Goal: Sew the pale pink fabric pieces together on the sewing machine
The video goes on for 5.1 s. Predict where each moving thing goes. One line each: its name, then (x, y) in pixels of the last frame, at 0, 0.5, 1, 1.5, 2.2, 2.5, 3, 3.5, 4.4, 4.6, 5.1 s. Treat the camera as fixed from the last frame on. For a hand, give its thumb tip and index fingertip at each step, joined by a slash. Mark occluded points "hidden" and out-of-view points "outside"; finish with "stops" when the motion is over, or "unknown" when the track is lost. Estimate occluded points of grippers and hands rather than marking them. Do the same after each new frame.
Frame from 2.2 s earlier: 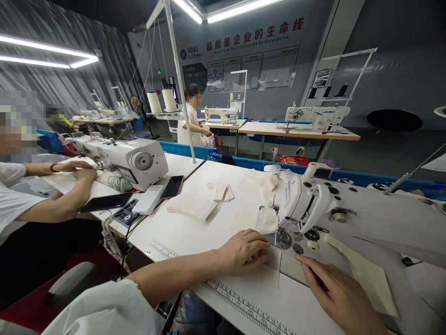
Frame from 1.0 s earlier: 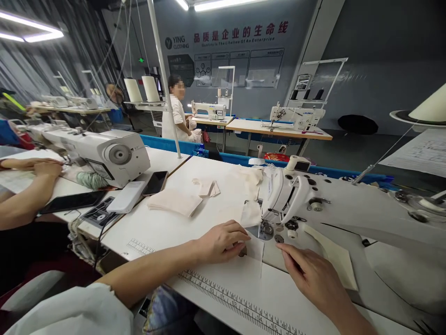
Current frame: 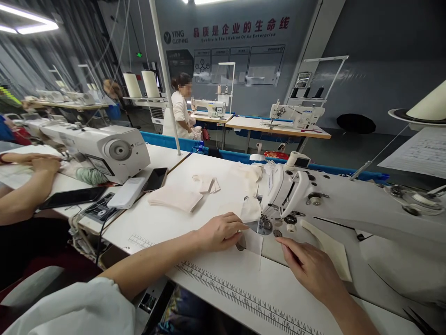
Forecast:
pale pink sheer fabric piece: (176, 197) (176, 197) (176, 197) (176, 197) (185, 199) (185, 200) (183, 206) (196, 241) (196, 248) (191, 256) (219, 279)
left hand: (242, 233)/(251, 230) (240, 232)/(250, 230) (241, 235)/(249, 233) (243, 238)/(250, 235) (189, 202)/(188, 203) (190, 200)/(188, 201) (188, 202)/(189, 205) (204, 294)/(213, 262) (203, 301)/(213, 267) (194, 293)/(205, 283) (224, 260)/(223, 267)
right hand: (285, 246)/(276, 240) (286, 246)/(278, 241) (281, 253)/(276, 245) (281, 247)/(277, 241) (279, 245)/(276, 241) (280, 244)/(278, 240) (282, 244)/(279, 240) (282, 245)/(277, 240) (272, 254)/(263, 248) (264, 273)/(252, 270) (243, 302)/(226, 296)

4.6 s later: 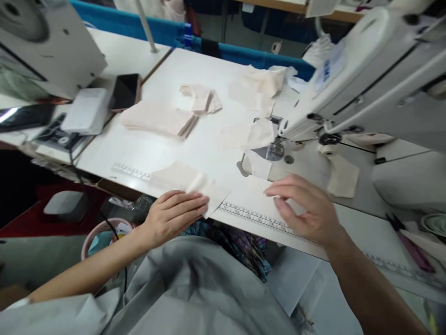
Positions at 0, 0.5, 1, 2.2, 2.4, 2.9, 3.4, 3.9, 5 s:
pale pink sheer fabric piece: (192, 184) (234, 203) (264, 173) (259, 163) (259, 163) (258, 164) (255, 164) (255, 162) (266, 160)
left hand: (199, 214)/(211, 207) (232, 189)/(230, 195) (265, 163)/(259, 167) (272, 160)/(265, 161) (273, 160)/(265, 161) (269, 160)/(265, 162) (269, 159)/(264, 161) (262, 154)/(253, 150) (261, 178)/(260, 180)
right hand: (279, 199)/(266, 197) (253, 224)/(235, 219) (270, 202)/(252, 193) (265, 193)/(251, 187) (268, 193)/(253, 192) (276, 177)/(274, 166) (270, 180)/(271, 168) (271, 174)/(270, 162) (282, 176)/(269, 162)

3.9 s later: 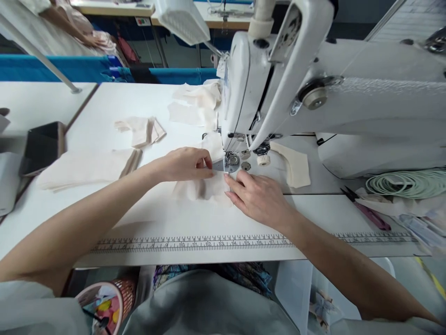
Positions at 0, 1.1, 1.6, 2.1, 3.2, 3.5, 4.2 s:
pale pink sheer fabric piece: (203, 189) (210, 185) (210, 185) (210, 185) (209, 185) (209, 187) (215, 183)
left hand: (214, 174)/(208, 170) (218, 201)/(219, 203) (219, 202)/(220, 203) (221, 205)/(218, 204) (216, 192)/(217, 186) (218, 196)/(219, 189) (221, 198)/(226, 188)
right hand: (229, 190)/(227, 177) (241, 188)/(226, 177) (242, 187)/(227, 177) (242, 187)/(226, 176) (242, 187)/(226, 177) (242, 187)/(226, 177) (238, 186)/(226, 174)

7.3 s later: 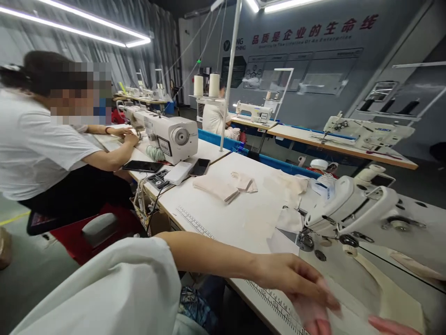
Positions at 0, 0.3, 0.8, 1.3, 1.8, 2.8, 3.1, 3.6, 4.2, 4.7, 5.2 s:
pale pink sheer fabric piece: (328, 307) (277, 262) (276, 247) (279, 254) (278, 246) (279, 247) (277, 247) (280, 247) (277, 249) (279, 245) (278, 241)
left hand: (344, 315)/(339, 320) (298, 259)/(278, 262) (289, 247)/(271, 246) (291, 248)/(285, 251) (295, 238)/(291, 239) (295, 238)/(290, 239) (294, 238)/(290, 239) (292, 239)/(290, 239) (294, 239)/(290, 240) (296, 259)/(299, 255) (294, 262)/(297, 249)

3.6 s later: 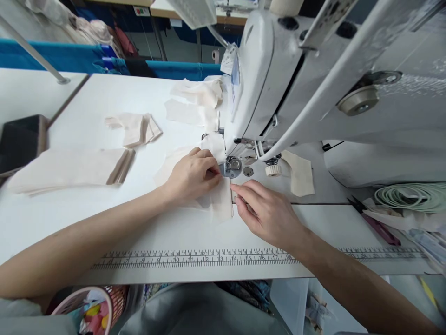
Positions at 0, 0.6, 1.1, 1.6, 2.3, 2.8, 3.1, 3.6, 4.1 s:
pale pink sheer fabric piece: (207, 197) (206, 199) (205, 198) (203, 191) (206, 186) (205, 182) (205, 181) stops
left hand: (218, 175)/(216, 176) (219, 175)/(217, 176) (223, 206)/(227, 193) (224, 204)/(225, 184) (223, 197)/(227, 179) (224, 197)/(227, 178) (223, 197)/(226, 179) (222, 195)/(225, 177) (223, 195)/(226, 174)
right hand: (238, 199)/(229, 190) (231, 204)/(227, 188) (232, 202)/(229, 191) (232, 194)/(227, 179) (233, 187)/(227, 172) (232, 187)/(228, 173) (233, 186)/(229, 173) (237, 185)/(231, 172) (259, 156)/(261, 167)

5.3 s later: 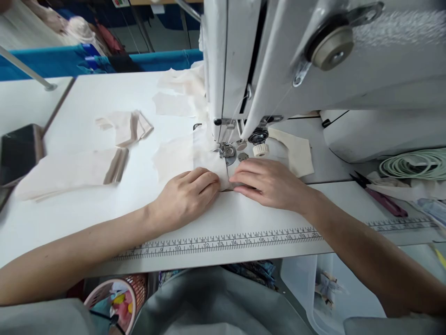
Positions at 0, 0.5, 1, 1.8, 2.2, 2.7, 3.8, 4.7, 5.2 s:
left hand: (216, 190)/(219, 188) (217, 187)/(221, 186) (219, 186)/(220, 185) (219, 187)/(222, 186) (221, 186)/(221, 185) (222, 186)/(223, 186) (218, 188)/(223, 187) (218, 190)/(221, 189) (225, 202)/(223, 193)
right hand: (235, 186)/(231, 184) (239, 186)/(236, 189) (241, 204)/(232, 196) (240, 201)/(232, 195) (243, 197)/(233, 189) (241, 197)/(233, 191) (243, 194)/(233, 194) (243, 193)/(232, 190) (239, 197)/(229, 193)

